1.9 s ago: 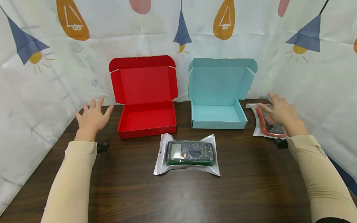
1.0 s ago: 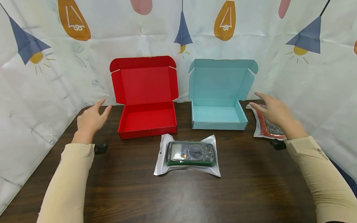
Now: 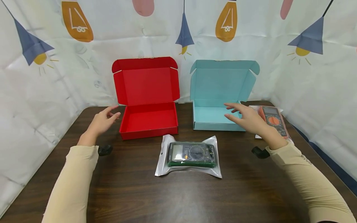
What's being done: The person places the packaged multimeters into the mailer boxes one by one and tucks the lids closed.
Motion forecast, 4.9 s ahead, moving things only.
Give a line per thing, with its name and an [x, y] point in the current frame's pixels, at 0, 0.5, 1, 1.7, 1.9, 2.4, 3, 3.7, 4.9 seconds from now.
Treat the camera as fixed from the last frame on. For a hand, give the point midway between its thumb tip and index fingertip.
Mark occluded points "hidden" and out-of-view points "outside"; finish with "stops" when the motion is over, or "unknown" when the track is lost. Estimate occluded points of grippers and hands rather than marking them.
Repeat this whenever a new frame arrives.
green multimeter in plastic bag: [190, 155] [190, 155] [190, 155] [190, 155] [190, 155] [190, 155] [190, 155] [190, 155] [185, 147]
left hand: [111, 109] [114, 113] [115, 114] [116, 118] stops
right hand: [221, 110] [203, 121] [188, 133] [178, 147] [176, 149] [174, 154] [175, 158] [175, 159] [171, 150]

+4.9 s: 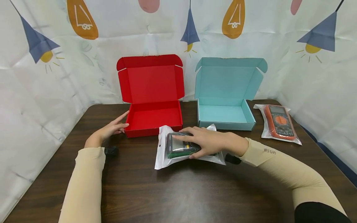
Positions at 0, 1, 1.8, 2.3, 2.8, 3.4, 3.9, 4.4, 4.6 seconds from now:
green multimeter in plastic bag: [190, 146] [179, 131] [170, 119] [165, 118] [160, 112] [158, 109] [156, 114] [154, 116] [155, 117]
right hand: [176, 148] [166, 133] [158, 119] [153, 119] [149, 114] [145, 111] [142, 116] [140, 119] [140, 120]

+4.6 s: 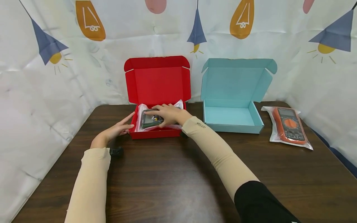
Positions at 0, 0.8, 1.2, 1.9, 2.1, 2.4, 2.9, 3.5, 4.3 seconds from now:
right hand: [146, 121] [148, 123] [149, 123] [149, 123] [149, 123] [153, 123] [159, 123] [164, 119] [172, 107]

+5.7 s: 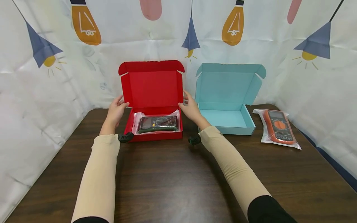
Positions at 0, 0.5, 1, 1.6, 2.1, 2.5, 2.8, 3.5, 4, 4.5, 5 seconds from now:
left hand: [117, 97] [117, 100] [117, 100] [113, 91] [114, 93] [115, 94] [114, 96] [114, 99] [114, 101] [115, 104] [115, 106]
right hand: [175, 97] [175, 98] [175, 98] [174, 92] [173, 92] [173, 92] [174, 93] [174, 96] [174, 99] [175, 101] [174, 104]

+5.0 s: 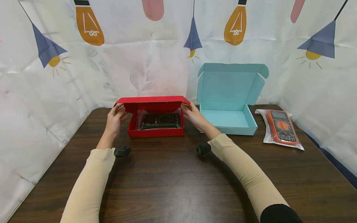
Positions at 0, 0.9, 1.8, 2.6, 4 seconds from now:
red mailer box: [155, 112] [155, 112] [155, 113] [155, 117] [157, 120]
left hand: [117, 105] [120, 110] [118, 107] [121, 113] [128, 117]
right hand: [176, 103] [177, 108] [177, 107] [175, 112] [171, 121]

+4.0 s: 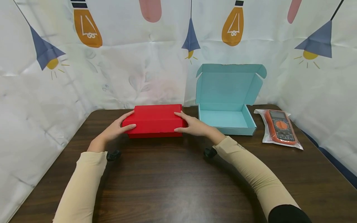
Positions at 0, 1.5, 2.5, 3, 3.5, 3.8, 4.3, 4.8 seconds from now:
left hand: [127, 118] [136, 122] unknown
right hand: [169, 122] [169, 128] [170, 130] [173, 135] [179, 136] [178, 135] stops

